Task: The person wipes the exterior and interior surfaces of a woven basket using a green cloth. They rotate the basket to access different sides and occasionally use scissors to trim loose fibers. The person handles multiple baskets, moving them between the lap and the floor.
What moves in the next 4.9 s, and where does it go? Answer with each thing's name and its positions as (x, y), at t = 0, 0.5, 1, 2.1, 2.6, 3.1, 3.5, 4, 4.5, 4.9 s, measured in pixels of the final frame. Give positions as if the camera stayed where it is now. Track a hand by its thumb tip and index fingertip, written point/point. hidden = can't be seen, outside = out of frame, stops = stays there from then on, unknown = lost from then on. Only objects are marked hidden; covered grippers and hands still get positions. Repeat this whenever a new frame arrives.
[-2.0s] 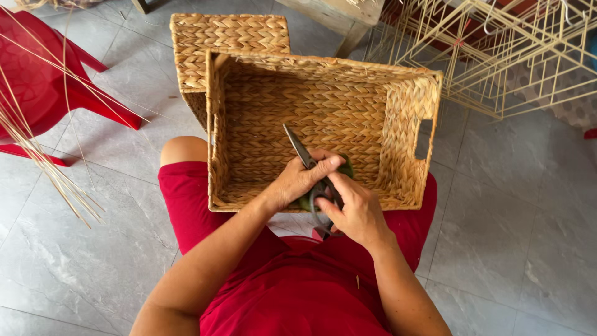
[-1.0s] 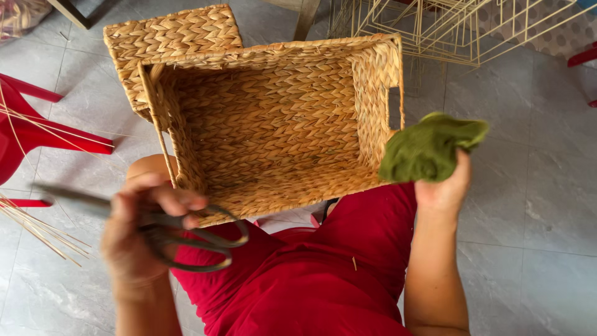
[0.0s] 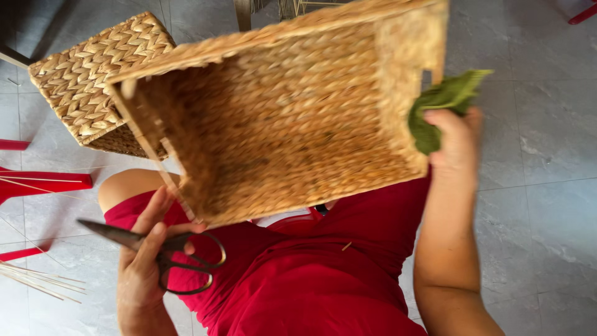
woven rectangular basket: (289, 112) (483, 79) (424, 87) (425, 97) stops
woven rectangular basket: hidden (295, 120) (295, 120) (303, 135) (288, 122) (210, 125) (69, 203) (72, 175) (174, 148) (190, 130)
large metal scissors: (157, 247) (200, 190) (234, 174) (241, 172) (244, 149) (116, 268) outside outside (280, 90) (280, 48)
green cloth: (443, 107) (546, 98) (421, 110) (358, 168) (371, 161) (402, 145) (354, 160) (292, 199) (275, 241) (274, 238)
left hand: (158, 228)/(161, 197) (205, 166)/(215, 157) (241, 151)/(245, 145) (247, 168)/(234, 157) (249, 152)/(241, 137) (150, 258)/(105, 211) outside outside (312, 70)/(287, 33) (307, 28)/outside
right hand: (430, 113)/(435, 91) (547, 94)/(544, 84) (416, 118)/(425, 99) (352, 158)/(355, 154) (363, 150)/(364, 152) (402, 135)/(394, 120) (356, 153)/(343, 137) (290, 188)/(278, 184) (254, 202)/(238, 211) (244, 199)/(227, 214)

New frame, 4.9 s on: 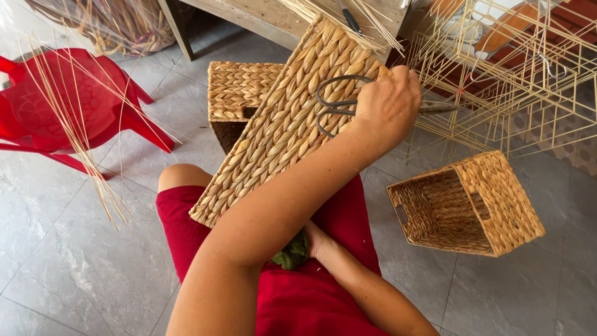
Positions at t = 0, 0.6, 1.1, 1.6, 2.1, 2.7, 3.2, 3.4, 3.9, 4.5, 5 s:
woven rectangular basket: (294, 131) (317, 134) (263, 118) (227, 118) (254, 128) (273, 142) (286, 167) (291, 168) (295, 178) (295, 178) (287, 178)
large metal scissors: (378, 107) (253, 136) (160, 110) (156, 97) (167, 116) (240, 159) (273, 185) (279, 178) (351, 136) (531, 177) (504, 210)
green cloth: (293, 250) (296, 249) (303, 186) (295, 159) (315, 182) (365, 206) (388, 258) (392, 255) (376, 258) (463, 277) (467, 234)
left hand: (401, 103)/(402, 78) (285, 138)/(265, 136) (189, 119)/(176, 110) (178, 110)/(172, 108) (193, 132)/(190, 120) (257, 178)/(259, 164) (284, 204)/(281, 190) (304, 200)/(295, 182) (349, 98)/(369, 122) (267, 151)/(272, 123) (206, 206)/(198, 175)
right hand: (288, 206)/(268, 211) (297, 203)/(275, 212) (297, 175)/(301, 156) (287, 151)/(286, 133) (303, 157)/(306, 135) (375, 199)/(394, 157) (400, 251)/(399, 222) (405, 243)/(409, 215) (385, 262)/(379, 191) (514, 251)/(505, 249) (503, 222)/(488, 215)

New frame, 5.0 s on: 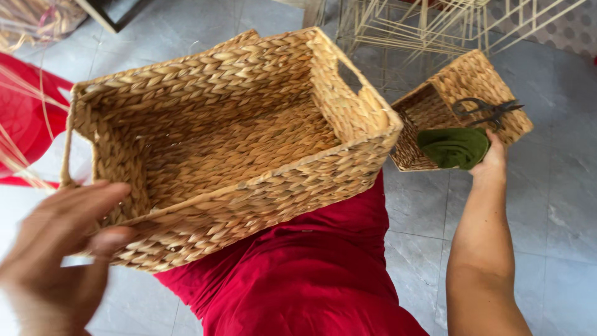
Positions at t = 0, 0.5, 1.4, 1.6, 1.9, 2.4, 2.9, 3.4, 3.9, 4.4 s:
woven rectangular basket: (233, 151) (203, 127) (39, 153) (48, 149) (36, 158) (42, 161) (178, 91) (255, 131) (256, 126) (244, 108)
woven rectangular basket: (238, 39) (230, 61) (222, 83) (214, 87) (246, 81) (260, 112) (218, 66) stops
green cloth: (452, 147) (429, 153) (245, 123) (255, 121) (305, 120) (328, 141) (357, 108) (362, 135) (373, 99) (321, 84)
left hand: (134, 217)/(110, 183) (80, 177)/(74, 171) outside outside outside outside (37, 118)/(53, 130) (201, 97)/(199, 103) (198, 108)/(187, 92) (165, 137)/(151, 120)
right hand: (487, 125)/(472, 121) (445, 115)/(440, 112) (247, 90)/(243, 88) (251, 96)/(243, 96) (308, 88)/(305, 91) (329, 117)/(334, 107) (388, 80)/(379, 74) (371, 99)/(371, 87) (426, 67)/(404, 64) (324, 65)/(333, 45)

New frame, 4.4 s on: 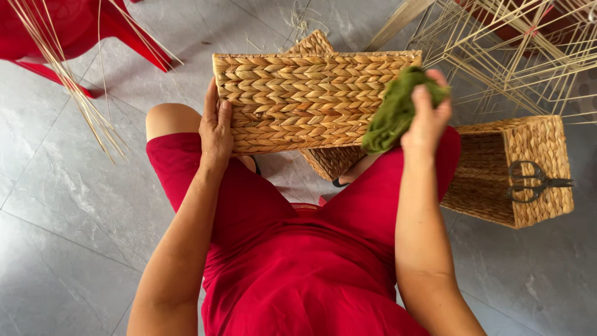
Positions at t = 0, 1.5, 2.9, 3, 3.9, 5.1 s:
green cloth: (401, 107) (295, 82) (371, 119) (406, 126) (404, 141) (411, 104)
left hand: (225, 103)/(215, 79) (223, 99)/(221, 78) (221, 99)/(220, 74) (222, 98)/(220, 75) (223, 96)/(222, 73) (203, 90)/(224, 68)
right hand: (414, 91)/(432, 73) (264, 91)/(264, 81) (352, 141)/(353, 132) (382, 139)/(387, 132) (386, 149)/(393, 142) (379, 111)/(386, 102)

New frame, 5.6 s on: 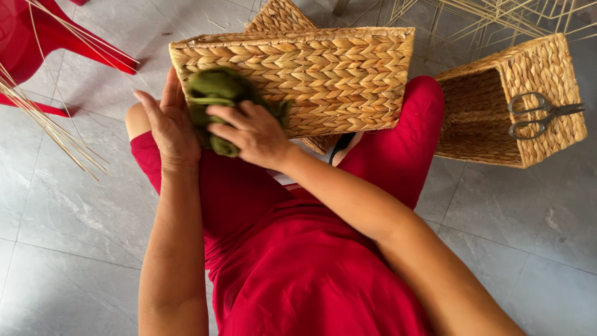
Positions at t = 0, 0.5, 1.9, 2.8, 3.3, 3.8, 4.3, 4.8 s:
large metal scissors: (543, 114) (543, 114) (544, 122) (367, 135) (397, 130) (393, 131) (390, 135) (546, 98)
green cloth: (227, 107) (228, 80) (236, 89) stops
left hand: (136, 98)/(178, 69) (161, 97)/(166, 71) (320, 118)/(315, 117) (323, 106)/(318, 107) (337, 116)/(333, 112) (341, 112)/(338, 110) (341, 96)/(336, 97) (308, 162)/(314, 132)
right hand: (229, 143)/(215, 129) (224, 122)/(209, 92) (530, 125)/(553, 110) (376, 150)/(369, 125) (407, 144)/(401, 119) (402, 145)/(394, 120) (395, 149)/(388, 123) (532, 111)/(561, 94)

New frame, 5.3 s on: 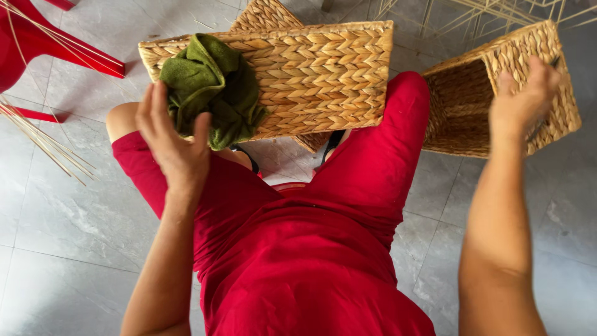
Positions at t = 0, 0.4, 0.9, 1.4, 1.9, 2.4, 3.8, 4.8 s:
large metal scissors: (546, 84) (512, 107) stops
green cloth: (211, 89) (246, 100) (322, 63) (204, 81) (316, 72) (257, 121) (271, 61) (198, 81)
left hand: (200, 119)/(161, 92) (218, 130)/(210, 114) (112, 101)/(149, 76) (118, 105)/(148, 82) (114, 107)/(153, 82) (123, 107)/(154, 85) (170, 114)/(150, 80) (174, 126)/(163, 85)
right hand: (506, 75)/(531, 55) (241, 132)/(231, 87) (312, 64)/(307, 38) (200, 87)/(174, 82) (307, 86)/(292, 76) (247, 136)/(235, 136) (244, 74)/(237, 64) (170, 95)/(144, 96)

